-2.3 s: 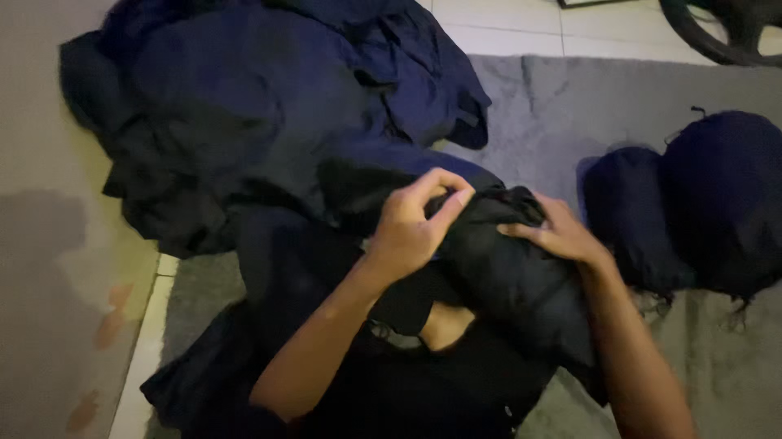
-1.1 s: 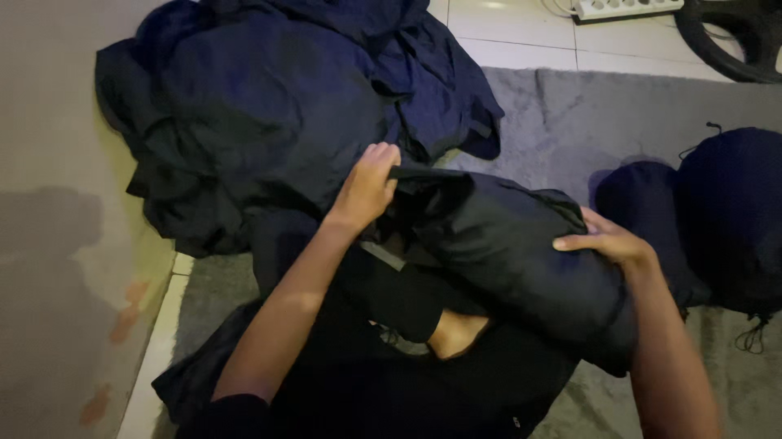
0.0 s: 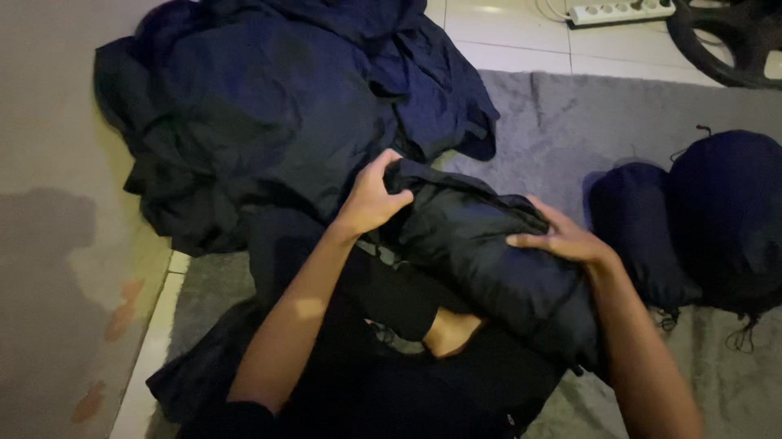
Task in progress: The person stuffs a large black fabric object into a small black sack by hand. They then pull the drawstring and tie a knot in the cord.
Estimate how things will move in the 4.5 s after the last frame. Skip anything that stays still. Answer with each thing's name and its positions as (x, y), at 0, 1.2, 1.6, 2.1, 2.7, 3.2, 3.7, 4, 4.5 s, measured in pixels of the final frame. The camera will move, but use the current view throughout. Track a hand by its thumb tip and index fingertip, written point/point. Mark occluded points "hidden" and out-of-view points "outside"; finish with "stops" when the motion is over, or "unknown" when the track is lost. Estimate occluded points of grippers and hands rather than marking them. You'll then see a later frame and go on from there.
small black drawstring sack: (422, 183) (433, 193) (418, 204) (423, 194) (445, 174) (471, 154) (476, 160) (474, 160) (439, 171)
rolled black fabric bundle: (507, 262) (513, 267) (502, 272) (499, 274) (514, 267) (530, 274) (528, 274) (509, 282) (509, 290)
left hand: (410, 201)/(407, 177) (419, 213)/(419, 219) (411, 215)/(410, 216) (415, 208)/(409, 219) (444, 252)/(439, 247) (433, 217)/(422, 207) (431, 205)/(434, 200) (451, 240)/(441, 237) (465, 228)/(451, 212)
right hand: (512, 249)/(527, 201) (519, 235)/(535, 198) (495, 244)/(514, 205) (479, 240)/(501, 202) (513, 219)/(520, 203) (524, 214)/(537, 203) (518, 201)/(533, 186) (516, 206)/(530, 194) (484, 235)/(502, 214)

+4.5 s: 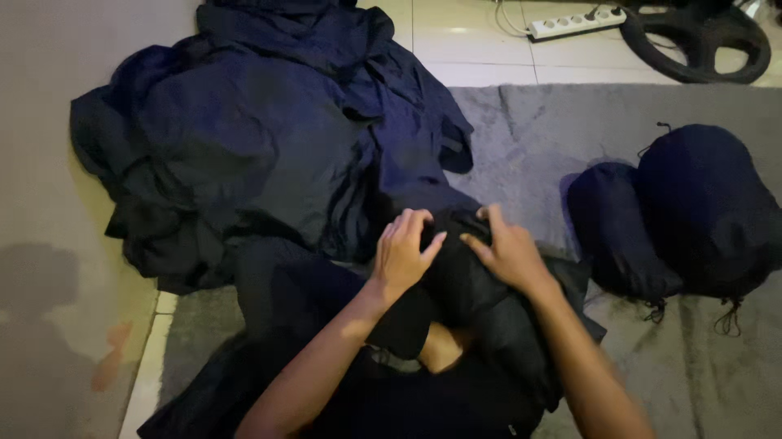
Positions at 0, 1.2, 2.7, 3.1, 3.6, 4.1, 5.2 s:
small black drawstring sack: (415, 189) (437, 195) (427, 200) (415, 198) (429, 192) (444, 186) (420, 203)
rolled black fabric bundle: (495, 299) (483, 305) (431, 312) (430, 311) (451, 300) (465, 297) (411, 296)
left hand: (445, 242)/(430, 228) (441, 258)/(430, 253) (416, 257)/(405, 251) (429, 243)/(422, 246) (398, 253)/(397, 232) (415, 242)/(415, 242) (414, 250)/(408, 247)
right hand: (465, 247)/(481, 225) (487, 232)/(495, 238) (436, 266)/(454, 232) (422, 268)/(427, 252) (475, 248)/(474, 237) (489, 242)/(493, 231) (414, 277)/(449, 242)

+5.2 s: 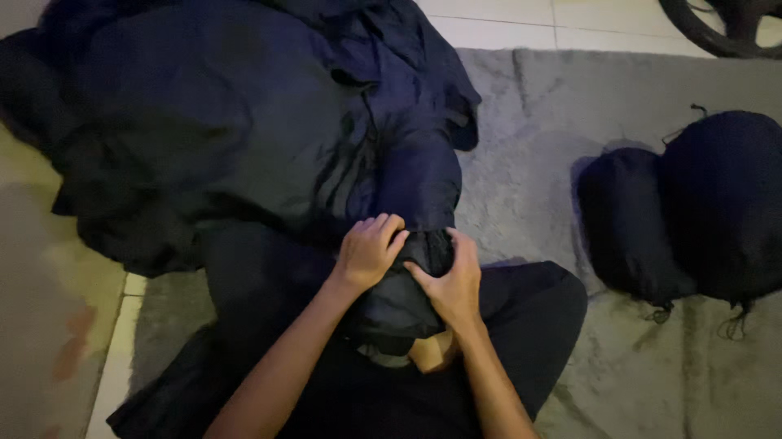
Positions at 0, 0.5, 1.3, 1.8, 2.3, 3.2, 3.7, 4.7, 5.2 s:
small black drawstring sack: (418, 185) (420, 184) (425, 184) (437, 190) (450, 192) (455, 214) (453, 216) (438, 217) (454, 240)
rolled black fabric bundle: (403, 293) (403, 293) (430, 272) (438, 284) (459, 282) (483, 271) (481, 272) (445, 177) (452, 188)
left hand: (409, 239)/(401, 236) (395, 240)/(384, 238) (408, 232)/(408, 229) (412, 264)/(408, 253) (442, 277)/(432, 264) (423, 251)/(411, 239) (446, 288)/(438, 295) (386, 194)/(382, 195) (404, 219)/(398, 188)
right hand: (408, 271)/(449, 233) (399, 273)/(436, 243) (403, 293)/(409, 254) (418, 288)/(435, 270) (457, 302)/(477, 284) (501, 318)/(525, 300) (496, 263)/(523, 251) (486, 245)/(509, 211) (440, 268)/(465, 221)

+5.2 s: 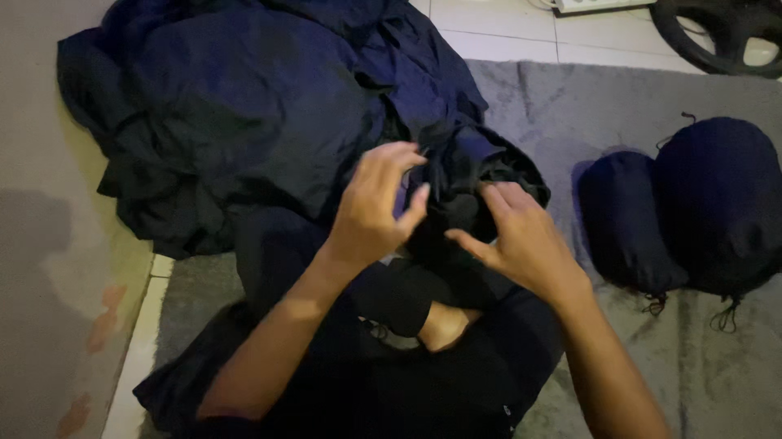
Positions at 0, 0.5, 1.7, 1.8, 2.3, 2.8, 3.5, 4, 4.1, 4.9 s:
small black drawstring sack: (470, 213) (480, 216) (463, 222) (458, 224) (478, 212) (474, 209) (469, 210) (465, 206) (472, 208) (456, 213)
rolled black fabric bundle: (470, 168) (482, 182) (475, 185) (478, 188) (479, 174) (482, 181) (479, 181) (475, 178) (471, 173) (454, 171)
left hand: (428, 193)/(426, 164) (460, 248)/(478, 205) (474, 218)/(462, 212) (478, 217)/(465, 212) (461, 259)/(475, 207) (462, 249)/(462, 209) (472, 247)/(459, 210) (477, 258)/(468, 217) (478, 255)/(469, 218) (418, 198)/(415, 176)
right hand: (457, 241)/(479, 201) (458, 261)/(491, 225) (497, 219)/(497, 200) (481, 222)/(479, 199) (482, 212)/(484, 209) (574, 158)/(566, 155) (611, 177)/(622, 178) (510, 194)/(503, 181) (473, 225)/(468, 206) (451, 238)/(474, 195)

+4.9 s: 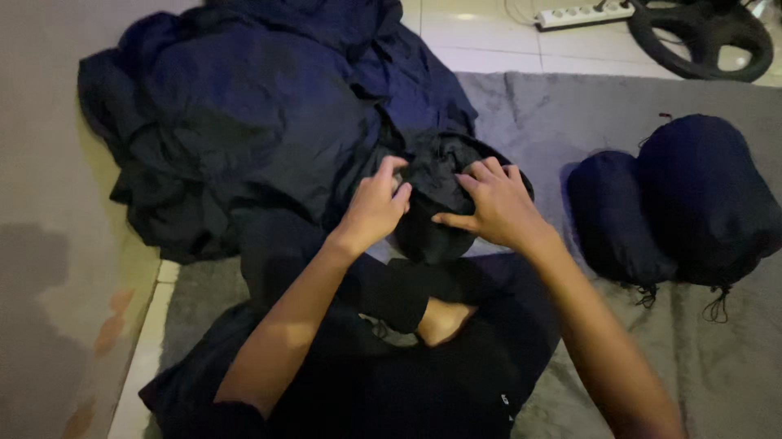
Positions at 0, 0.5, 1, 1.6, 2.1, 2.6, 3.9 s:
small black drawstring sack: (446, 207) (454, 208) (438, 229) (420, 219) (416, 205) (425, 194) (428, 189)
left hand: (409, 194)/(406, 174) (445, 131)/(454, 132) (481, 57)/(456, 86) (508, 24)/(481, 54) unknown
right hand: (442, 230)/(462, 190) (430, 212)/(451, 180) (491, 191)/(512, 168) (433, 198)/(452, 210) (393, 208)/(424, 139) (463, 105)/(456, 132) (469, 258)/(473, 260)

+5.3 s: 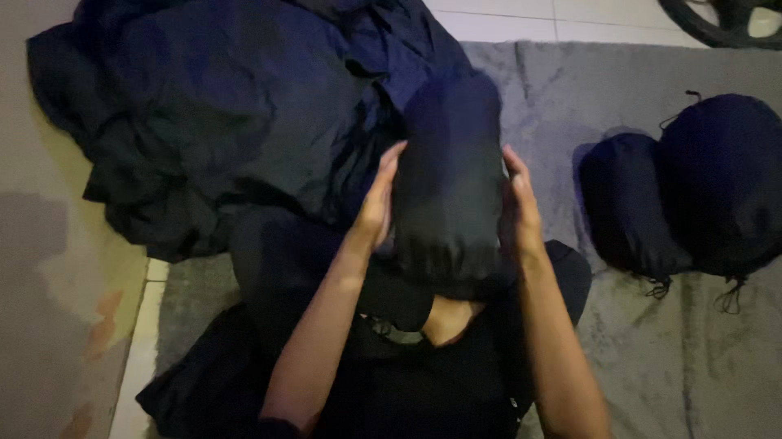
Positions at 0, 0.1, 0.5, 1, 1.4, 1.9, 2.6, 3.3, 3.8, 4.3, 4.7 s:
small black drawstring sack: (450, 183) (463, 157) (456, 179) (446, 202) (448, 205) (444, 230) (454, 223) (449, 233) (449, 227) (448, 225) (448, 232)
left hand: (397, 166)/(408, 144) (422, 149)/(418, 124) (438, 170)/(432, 135) (441, 189)/(431, 177) (437, 199)/(418, 179) (442, 202)/(451, 193) (425, 235)/(425, 195) (409, 123)/(405, 168) (387, 87)/(385, 131) (433, 80)/(434, 118) (520, 82)/(509, 119)
right hand: (513, 177)/(508, 151) (515, 157)/(525, 144) (482, 190)/(499, 151) (474, 226)/(477, 218) (433, 269)/(444, 233) (440, 281)/(441, 264) (459, 262)/(482, 226) (466, 260)/(471, 252) (489, 263)/(477, 248) (452, 241)/(470, 238) (443, 262)/(480, 242)

